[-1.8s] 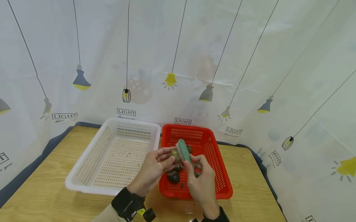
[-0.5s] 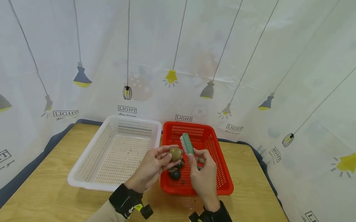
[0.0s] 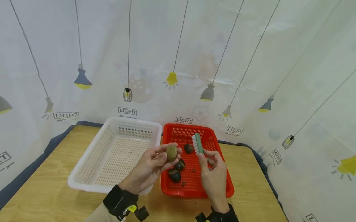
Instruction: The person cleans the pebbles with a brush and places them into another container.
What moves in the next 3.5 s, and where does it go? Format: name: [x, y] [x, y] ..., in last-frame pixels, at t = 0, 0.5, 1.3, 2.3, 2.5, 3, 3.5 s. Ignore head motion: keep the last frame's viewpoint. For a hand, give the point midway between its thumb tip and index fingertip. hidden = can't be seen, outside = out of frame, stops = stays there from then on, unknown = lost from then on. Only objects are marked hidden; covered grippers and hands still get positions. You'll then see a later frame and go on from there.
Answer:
smooth tan pebble: [172, 152] [167, 149] [147, 133] hidden hidden hidden hidden
left hand: [174, 147] [169, 145] [152, 133] [146, 140] [147, 143] [147, 144] [160, 142]

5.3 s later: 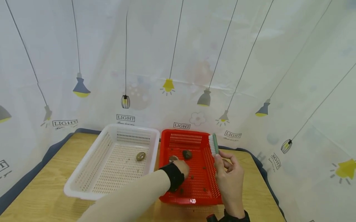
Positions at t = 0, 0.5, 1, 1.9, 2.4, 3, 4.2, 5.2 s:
green scrub brush with white bristles: [214, 147] [214, 147] [214, 146] [206, 149] [184, 160] [181, 160] stops
large black oval pebble: hidden hidden [179, 188] [178, 163] [170, 162] [170, 160] [174, 159] [171, 156]
right hand: [215, 150] [215, 150] [215, 150] [207, 153] [187, 163] [184, 164] stops

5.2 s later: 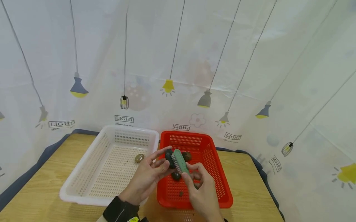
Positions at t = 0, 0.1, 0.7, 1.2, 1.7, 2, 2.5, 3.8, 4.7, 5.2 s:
green scrub brush with white bristles: [180, 163] [178, 163] [177, 163] [178, 163] [183, 162] [178, 163] [179, 163] [180, 167] [180, 165] [179, 172]
large black oval pebble: [171, 159] [172, 162] [172, 164] [170, 160] [171, 160] [172, 164] [167, 158] [171, 162] [175, 170] [169, 166]
left hand: [172, 152] [173, 154] [175, 157] [173, 155] [172, 154] [173, 156] [168, 152] [173, 156] [176, 162] [172, 159]
right hand: [183, 166] [182, 166] [181, 167] [182, 167] [184, 166] [181, 167] [182, 167] [182, 170] [183, 170] [181, 176]

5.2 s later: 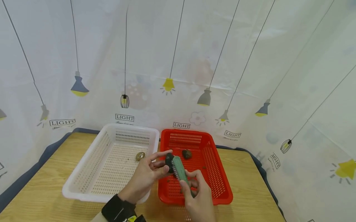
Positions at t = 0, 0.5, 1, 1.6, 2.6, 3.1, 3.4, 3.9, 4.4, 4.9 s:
green scrub brush with white bristles: [180, 170] [184, 170] [184, 166] [186, 163] [187, 162] [194, 160] [184, 165] [183, 165] [183, 165] [188, 162]
large black oval pebble: [170, 163] [174, 167] [177, 168] [177, 167] [174, 167] [170, 162] [170, 160] [175, 165] [177, 170] [175, 164]
right hand: [182, 173] [185, 173] [186, 170] [189, 167] [189, 166] [196, 163] [188, 168] [187, 169] [186, 170] [190, 166]

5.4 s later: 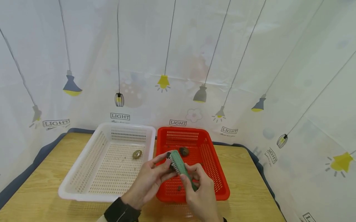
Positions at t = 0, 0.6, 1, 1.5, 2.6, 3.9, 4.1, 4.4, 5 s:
green scrub brush with white bristles: [179, 163] [182, 161] [189, 158] [178, 164] [181, 166] [178, 162] [180, 159] [180, 163] [180, 163]
large black oval pebble: [171, 162] [176, 167] [173, 163] [168, 158] [171, 162] [172, 166] [174, 165] stops
right hand: [181, 168] [185, 165] [190, 162] [182, 169] [184, 171] [182, 168] [184, 164] [183, 168] [183, 168]

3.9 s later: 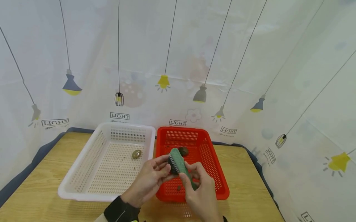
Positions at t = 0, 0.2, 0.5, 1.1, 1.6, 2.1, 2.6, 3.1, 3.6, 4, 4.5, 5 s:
green scrub brush with white bristles: [178, 162] [180, 158] [180, 163] [180, 163] [182, 160] [176, 157] [177, 157] [197, 149] [200, 149] [203, 148] stops
large black oval pebble: [172, 165] [174, 164] [170, 162] [172, 162] [172, 161] [171, 162] [173, 166] [175, 165] [169, 162] [145, 155] [129, 156] [136, 158]
left hand: [173, 156] [173, 157] [171, 155] [172, 156] [171, 154] [171, 155] [173, 158] [178, 157] [172, 154] [149, 147] [136, 150] [141, 158]
right hand: [182, 168] [184, 164] [183, 168] [183, 168] [184, 165] [179, 165] [180, 164] [199, 153] [201, 153] [204, 152] stops

